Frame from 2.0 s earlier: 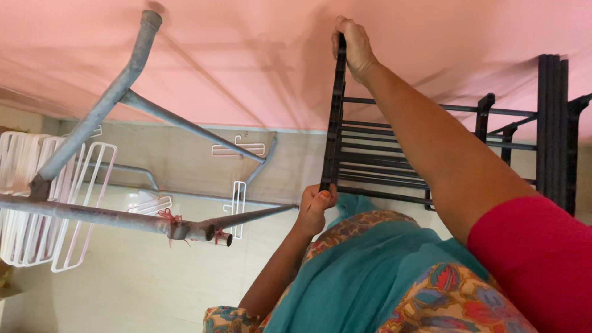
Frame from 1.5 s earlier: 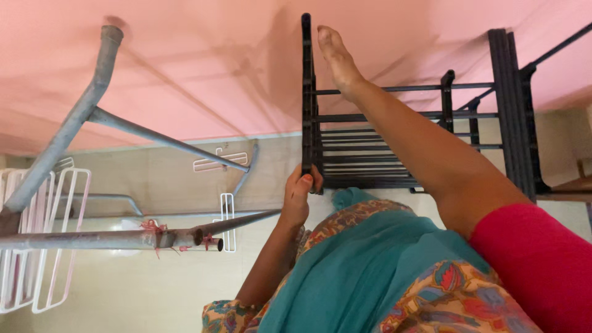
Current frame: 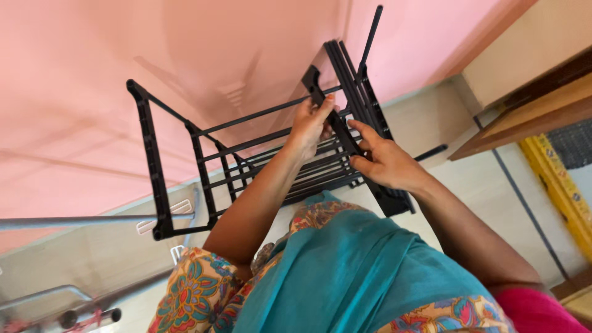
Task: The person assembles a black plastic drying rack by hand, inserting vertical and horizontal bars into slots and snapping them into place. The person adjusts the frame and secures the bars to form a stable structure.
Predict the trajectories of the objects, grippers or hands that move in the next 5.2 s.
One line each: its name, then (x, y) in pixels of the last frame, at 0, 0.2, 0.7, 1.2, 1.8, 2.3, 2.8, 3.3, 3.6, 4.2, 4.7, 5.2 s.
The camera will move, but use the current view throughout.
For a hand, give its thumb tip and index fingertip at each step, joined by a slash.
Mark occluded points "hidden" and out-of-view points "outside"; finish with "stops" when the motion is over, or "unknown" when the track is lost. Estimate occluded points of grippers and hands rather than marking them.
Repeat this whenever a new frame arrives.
black plastic side bracket: (353, 146) (401, 116) (446, 35) (449, 32) (436, 46) (443, 36) (436, 44) (437, 43) (439, 44) (438, 56) (429, 66) (432, 60)
left hand: (333, 98)/(331, 103) (380, 66)/(378, 70) (393, 12)/outside (395, 0)/outside (384, 15)/outside (450, 150)/(447, 132) (446, 142)/(447, 132) (446, 143)/(446, 136) (446, 143)/(448, 135) (418, 134)/(416, 114) (222, 126)/(168, 108) (231, 150)/(170, 127)
right hand: (356, 162)/(353, 125) (378, 105)/(382, 70) (428, 11)/outside (422, 25)/outside (410, 32)/(408, 1) (458, 60)/(442, 59) (426, 88)/(425, 69) (423, 91)/(426, 68) (425, 91)/(426, 67) (433, 78)/(434, 56) (387, 85)/(422, 37) (408, 90)/(438, 40)

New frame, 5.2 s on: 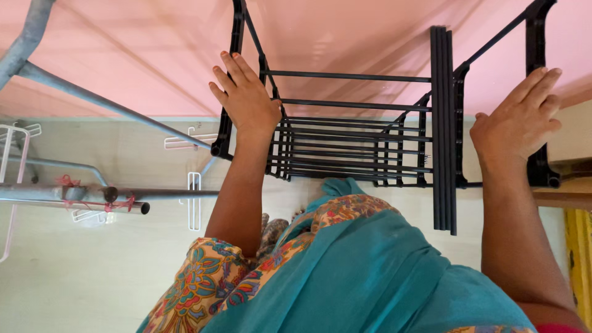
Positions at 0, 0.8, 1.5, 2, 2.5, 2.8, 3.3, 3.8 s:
black plastic side bracket: (536, 93) (529, 107) stops
black rod: hidden hidden hidden (443, 127) (399, 90) (343, 121) (376, 110) (388, 82)
left hand: (279, 105)/(232, 57) (309, 114)/(298, 81) (342, 178)/(347, 152) (349, 180)/(354, 158) (370, 125)/(363, 95) (341, 139)/(348, 114) (302, 106)/(310, 98) (212, 72)/(194, 24)
right hand: (482, 117)/(546, 75) (464, 134)/(478, 106) (431, 164)/(451, 136) (431, 158)/(450, 138) (417, 162)/(416, 144) (411, 148)/(402, 141) (364, 118)/(365, 110) (330, 70)/(338, 75)

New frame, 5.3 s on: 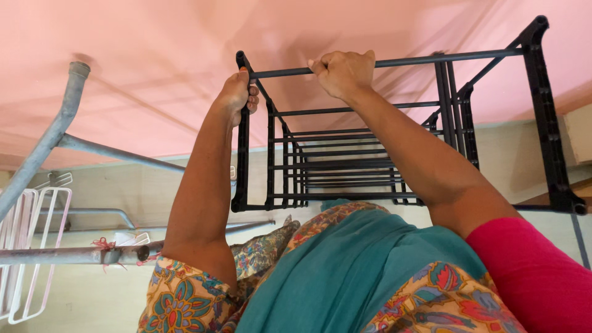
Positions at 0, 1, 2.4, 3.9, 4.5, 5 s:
black plastic side bracket: (547, 116) (550, 102) (566, 103) (561, 100) (562, 100) (567, 114)
black rod: (387, 63) (381, 55) (375, 57) (383, 54) (386, 52) (377, 59)
left hand: (245, 71)/(250, 82) (251, 61)/(221, 27) (504, 45)/(509, 47) (505, 47)/(503, 51) (483, 53)/(497, 39) (443, 84)/(467, 61)
right hand: (312, 64)/(322, 76) (536, 9)/(529, 7) (544, 24)/(530, 36) (534, 24)/(523, 36) (530, 30)/(519, 39) (522, 54)/(530, 56)

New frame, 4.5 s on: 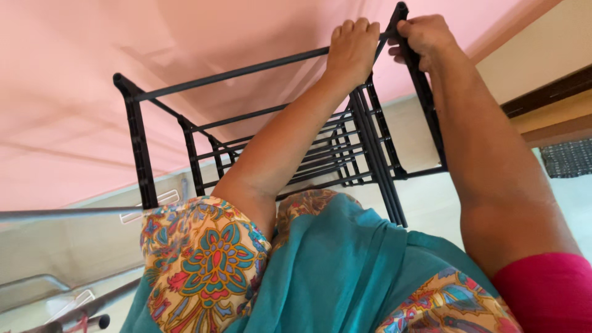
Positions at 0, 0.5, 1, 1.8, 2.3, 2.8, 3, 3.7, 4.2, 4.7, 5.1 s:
black plastic side bracket: (426, 93) (424, 108) (418, 119) stops
black rod: (264, 67) (240, 95) (227, 114) stops
black rod: hidden hidden (370, 138) (352, 169) (375, 119) (300, 84) (299, 88) (294, 97) (288, 107) (281, 118) (272, 116)
black rod: hidden hidden hidden hidden (337, 161) (337, 161) (337, 161) (337, 161) (337, 161) (337, 161) (377, 133)
left hand: (364, 50)/(372, 35) (334, 86)/(347, 62) (317, 143)/(321, 122) (301, 106)/(290, 99) (260, 87)/(249, 76) (102, 110)/(115, 112) (115, 120)/(149, 140) (134, 124)/(155, 145) (134, 122)/(154, 142) (139, 122)/(159, 141) (137, 135)/(156, 147)
right hand: (400, 23)/(394, 31) (394, 48)/(402, 49) (357, 137)/(368, 123) (362, 189)/(357, 182) (333, 130)/(336, 115) (231, 108)/(210, 108) (227, 113)/(208, 111) (218, 122)/(206, 120) (217, 124)/(217, 123) (231, 150)/(207, 139) (363, 131)/(361, 118)

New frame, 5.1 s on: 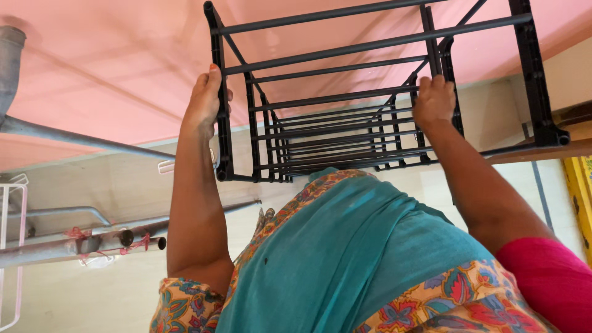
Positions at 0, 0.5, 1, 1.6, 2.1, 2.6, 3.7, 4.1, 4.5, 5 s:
black rod: (438, 102) (432, 100) (451, 136) (386, 91) (381, 79) (374, 79) stops
black rod: (445, 102) (445, 102) (445, 102) (445, 102) (445, 102) (445, 102) (446, 101) (438, 132) (420, 141) (382, 145)
left hand: (214, 63)/(225, 80) (211, 72)/(229, 88) (215, 73)/(234, 95) (214, 87)/(233, 108) (221, 90)/(232, 114) (224, 92)/(233, 115) (224, 98)/(235, 116) (231, 108)/(237, 121) (230, 106)/(238, 126) (215, 117)/(236, 144)
right hand: (422, 99)/(423, 85) (426, 107)/(430, 87) (423, 133)/(423, 124) (352, 98)/(341, 93) (336, 88)/(336, 85) (331, 85)/(335, 89) (436, 101)/(440, 87) (429, 129)/(422, 112) (418, 143)/(418, 136) (356, 151)/(347, 136)

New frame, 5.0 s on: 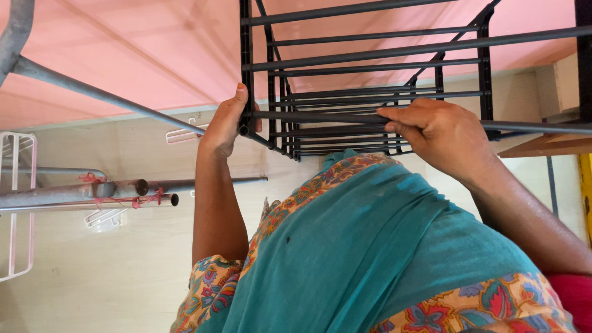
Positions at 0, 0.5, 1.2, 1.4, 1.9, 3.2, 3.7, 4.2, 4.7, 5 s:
black plastic side bracket: (586, 46) (586, 46) (586, 46) (586, 46) (586, 46) (526, 24) (557, 32) (560, 34) (559, 35) (548, 46)
black rod: (416, 50) (416, 50) (416, 50) (416, 50) (416, 50) (416, 50) (416, 50) (416, 50) (416, 50) (409, 68)
black rod: (421, 121) (417, 118) (420, 107) (421, 104) (417, 99) (339, 116) (350, 126) (349, 126) (365, 129) (365, 129)
left hand: (238, 83)/(257, 115) (242, 89)/(257, 117) (245, 87)/(262, 113) (247, 86)/(264, 111) (255, 71)/(240, 62) (507, 112)/(499, 112) (534, 123)/(521, 128) (538, 126)/(522, 130) (526, 108)/(516, 114) (531, 72)/(519, 62)
right hand: (389, 128)/(381, 111) (381, 119)/(379, 111) (381, 107)/(384, 108) (374, 120)/(380, 107) outside/(585, 38) (527, 97)/(510, 94) (575, 94)/(539, 99) (577, 100)/(543, 100) (581, 92)/(543, 93) (579, 56)/(550, 62)

